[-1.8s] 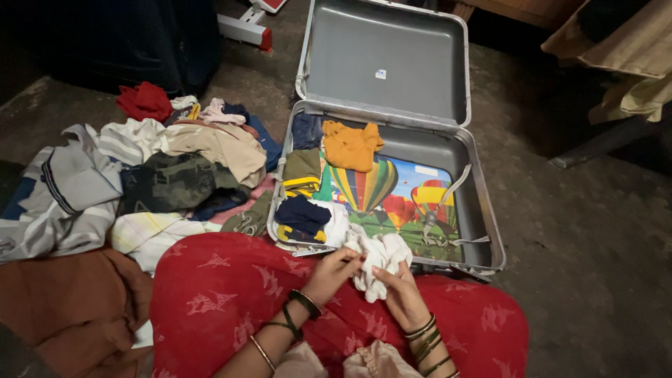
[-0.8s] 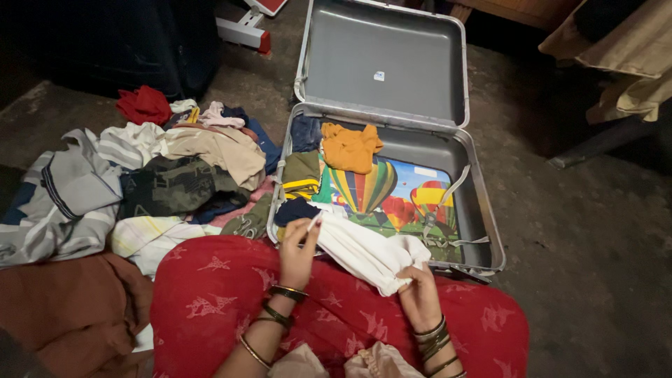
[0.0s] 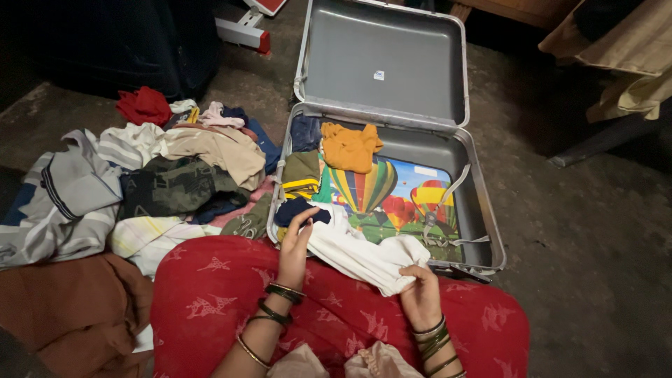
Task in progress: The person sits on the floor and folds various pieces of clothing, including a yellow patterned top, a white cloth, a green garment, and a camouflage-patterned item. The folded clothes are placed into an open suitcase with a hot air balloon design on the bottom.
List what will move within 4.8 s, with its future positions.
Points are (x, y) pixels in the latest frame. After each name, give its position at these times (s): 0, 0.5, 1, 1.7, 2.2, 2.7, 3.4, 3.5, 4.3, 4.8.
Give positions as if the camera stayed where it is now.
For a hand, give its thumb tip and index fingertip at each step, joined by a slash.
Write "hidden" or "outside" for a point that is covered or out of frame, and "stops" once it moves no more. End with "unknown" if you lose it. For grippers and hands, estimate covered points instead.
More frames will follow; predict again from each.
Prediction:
small white pants: (370, 258) (371, 255) (379, 256) (356, 236) (357, 239) (350, 243) (349, 244) (352, 248) (366, 282) (368, 286)
left hand: (311, 225)/(317, 209) (311, 231)/(314, 214) (343, 247)/(334, 238) (327, 236)/(329, 224) (346, 252)/(344, 236) (345, 249)/(352, 234) (344, 261)/(347, 245) (343, 261)/(346, 244) (353, 253)/(355, 250) (347, 255)/(340, 247)
right hand: (405, 271)/(402, 247) (409, 261)/(407, 247) (406, 267)/(416, 244) (413, 255)/(404, 252) (382, 260)/(376, 249) (376, 270)/(381, 247) (383, 270)/(388, 247) (372, 278)/(378, 246) (387, 263)/(376, 255) (391, 255)/(387, 252)

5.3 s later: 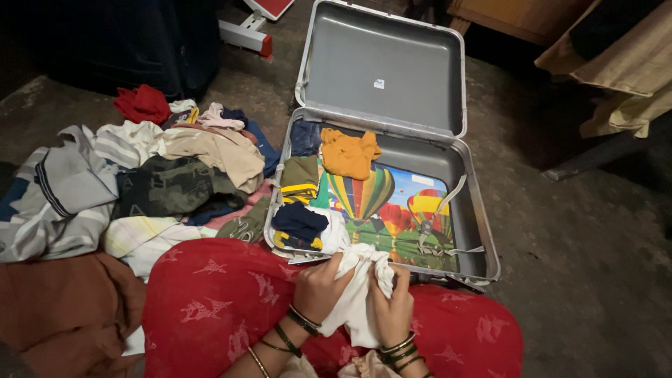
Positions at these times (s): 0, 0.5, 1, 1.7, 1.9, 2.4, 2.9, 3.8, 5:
small white pants: (358, 290) (364, 261) (354, 258) (336, 247) (342, 249) (334, 255) (346, 251) (340, 274) (356, 268)
left hand: (352, 270)/(341, 254) (356, 276)/(346, 257) (349, 268)/(351, 249) (301, 229)/(311, 232) (314, 233)/(315, 243) (312, 239)/(305, 247) (320, 248)/(309, 232) (317, 235)/(331, 229) (319, 264)/(338, 217)
right hand: (373, 276)/(386, 267) (355, 287)/(379, 261) (351, 294)/(358, 275) (387, 289)/(383, 257) (394, 293)/(391, 263) (389, 270)/(373, 263) (390, 276)/(395, 260) (372, 279)/(354, 266) (380, 268)/(366, 258)

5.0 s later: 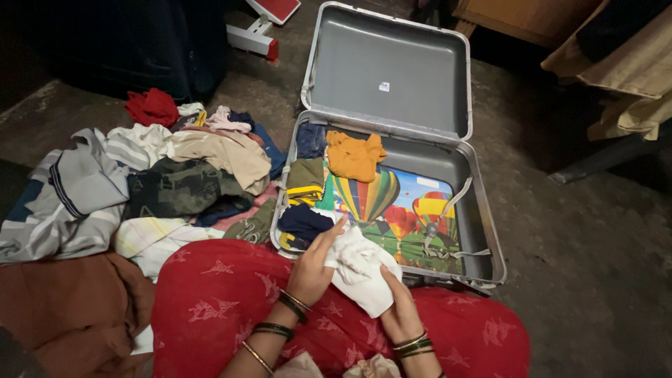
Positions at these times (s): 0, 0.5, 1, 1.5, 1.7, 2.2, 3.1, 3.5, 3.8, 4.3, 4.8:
small white pants: (361, 269) (348, 260) (343, 257) (351, 262) (356, 264) (366, 273) (375, 275) (375, 280) (377, 278) (368, 283) (367, 267)
left hand: (324, 264)/(343, 219) (318, 244)/(316, 225) (310, 233)/(312, 222) (315, 245)/(319, 220) (313, 250)/(335, 225) (337, 266)/(361, 248) (364, 271)/(362, 245) (366, 275)/(368, 246) (370, 290)/(373, 251) (364, 280)/(362, 265) (353, 259)/(350, 245)
right hand: (385, 270)/(371, 259) (379, 271)/(368, 260) (378, 272)/(368, 260) (383, 271)/(371, 261) (383, 270)/(371, 260) (384, 270)/(372, 258) (392, 269)/(379, 254) (397, 266)/(375, 255) (378, 272)/(370, 258) (366, 283)/(372, 261) (363, 279)/(381, 255)

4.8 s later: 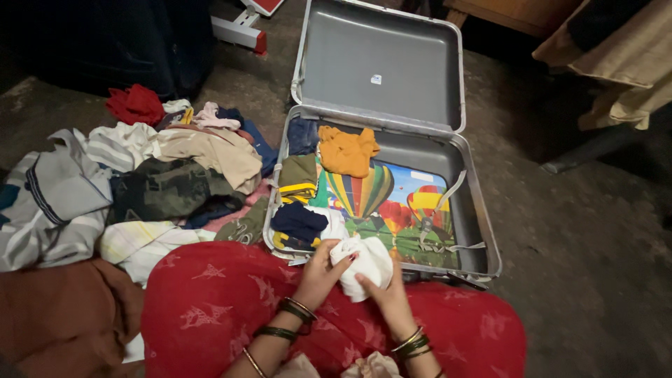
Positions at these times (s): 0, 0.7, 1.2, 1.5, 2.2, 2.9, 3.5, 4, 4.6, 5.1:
small white pants: (363, 266) (366, 240) (366, 234) (373, 241) stops
olive green garment: (244, 229) (244, 229) (244, 229) (244, 229) (259, 211) (253, 217) (292, 212) (355, 233) (379, 254) (369, 263)
left hand: (350, 258)/(346, 243) (327, 243)/(330, 226) (330, 243)/(331, 227) (331, 243)/(334, 230) (266, 212)/(254, 212) (237, 199)/(247, 198) (312, 223)/(327, 213) (321, 232)/(332, 230) (354, 268)/(350, 244) (362, 273)/(359, 246)
right hand: (360, 277)/(378, 253) (386, 246)/(386, 233) (374, 240)/(381, 246) (374, 234)/(380, 233) (372, 239)/(373, 241) (374, 241)/(372, 244) (350, 260)/(360, 239) (383, 242)/(375, 236) (427, 234)/(395, 223) (391, 261)/(388, 247)

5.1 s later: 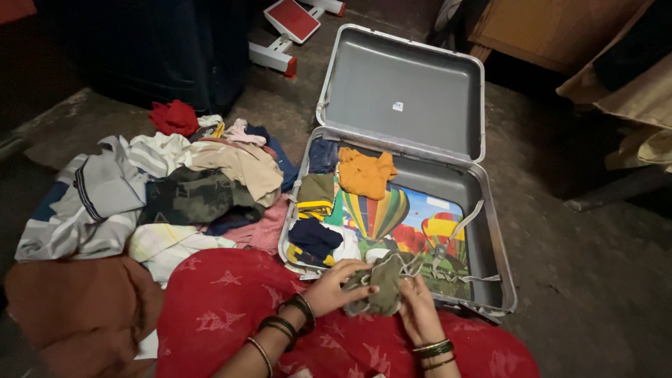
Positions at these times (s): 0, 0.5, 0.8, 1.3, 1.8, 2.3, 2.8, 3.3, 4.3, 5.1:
olive green garment: (380, 283) (377, 291) (365, 279) (350, 273) (364, 276) (368, 277) (372, 275) (372, 269) (360, 285) (371, 290)
left hand: (372, 294)/(371, 265) (351, 267)/(357, 266) (323, 246)/(331, 242) (323, 238)/(334, 233) (322, 240)/(328, 226) (336, 254)/(339, 226) (339, 249)/(346, 224) (347, 260)/(345, 224) (342, 250)/(327, 229) (341, 310)/(356, 285)
right hand: (402, 284)/(401, 269) (406, 288)/(408, 267) (415, 290)/(421, 266) (386, 291)/(387, 285) (411, 286)/(406, 281) (426, 282)/(432, 272) (332, 312)/(336, 293) (358, 301)/(365, 279) (407, 283)/(415, 265) (405, 292)/(408, 285)

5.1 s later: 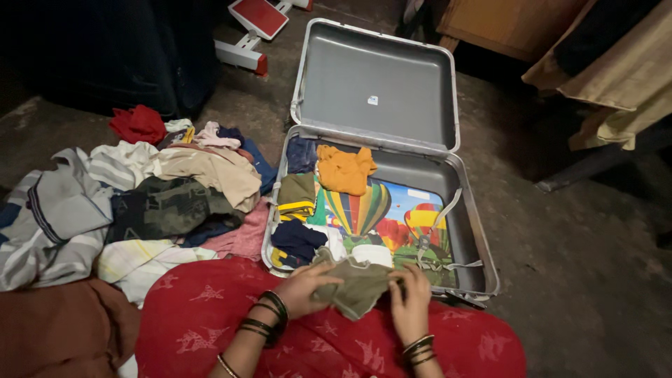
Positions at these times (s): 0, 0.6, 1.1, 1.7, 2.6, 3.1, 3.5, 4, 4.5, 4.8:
olive green garment: (357, 286) (351, 273) (365, 280) (363, 285) (365, 284) (348, 283) (362, 292) (351, 308) (367, 348) (394, 245)
left hand: (329, 308)/(342, 282) (326, 251)/(325, 254) (350, 279)/(351, 274) (339, 274)/(349, 266) (351, 277)/(358, 271) (322, 252)/(339, 251) (336, 263)/(350, 261) (336, 259)/(357, 271) (349, 341)/(341, 333) (351, 283)/(359, 258)
right hand: (391, 283)/(393, 277) (364, 285)/(368, 275) (399, 280)/(393, 272) (394, 289)/(380, 282) (403, 279)/(389, 269) (369, 290)/(356, 282) (405, 277)/(382, 267) (392, 276)/(372, 274) (371, 348)/(383, 343) (396, 294)/(416, 263)

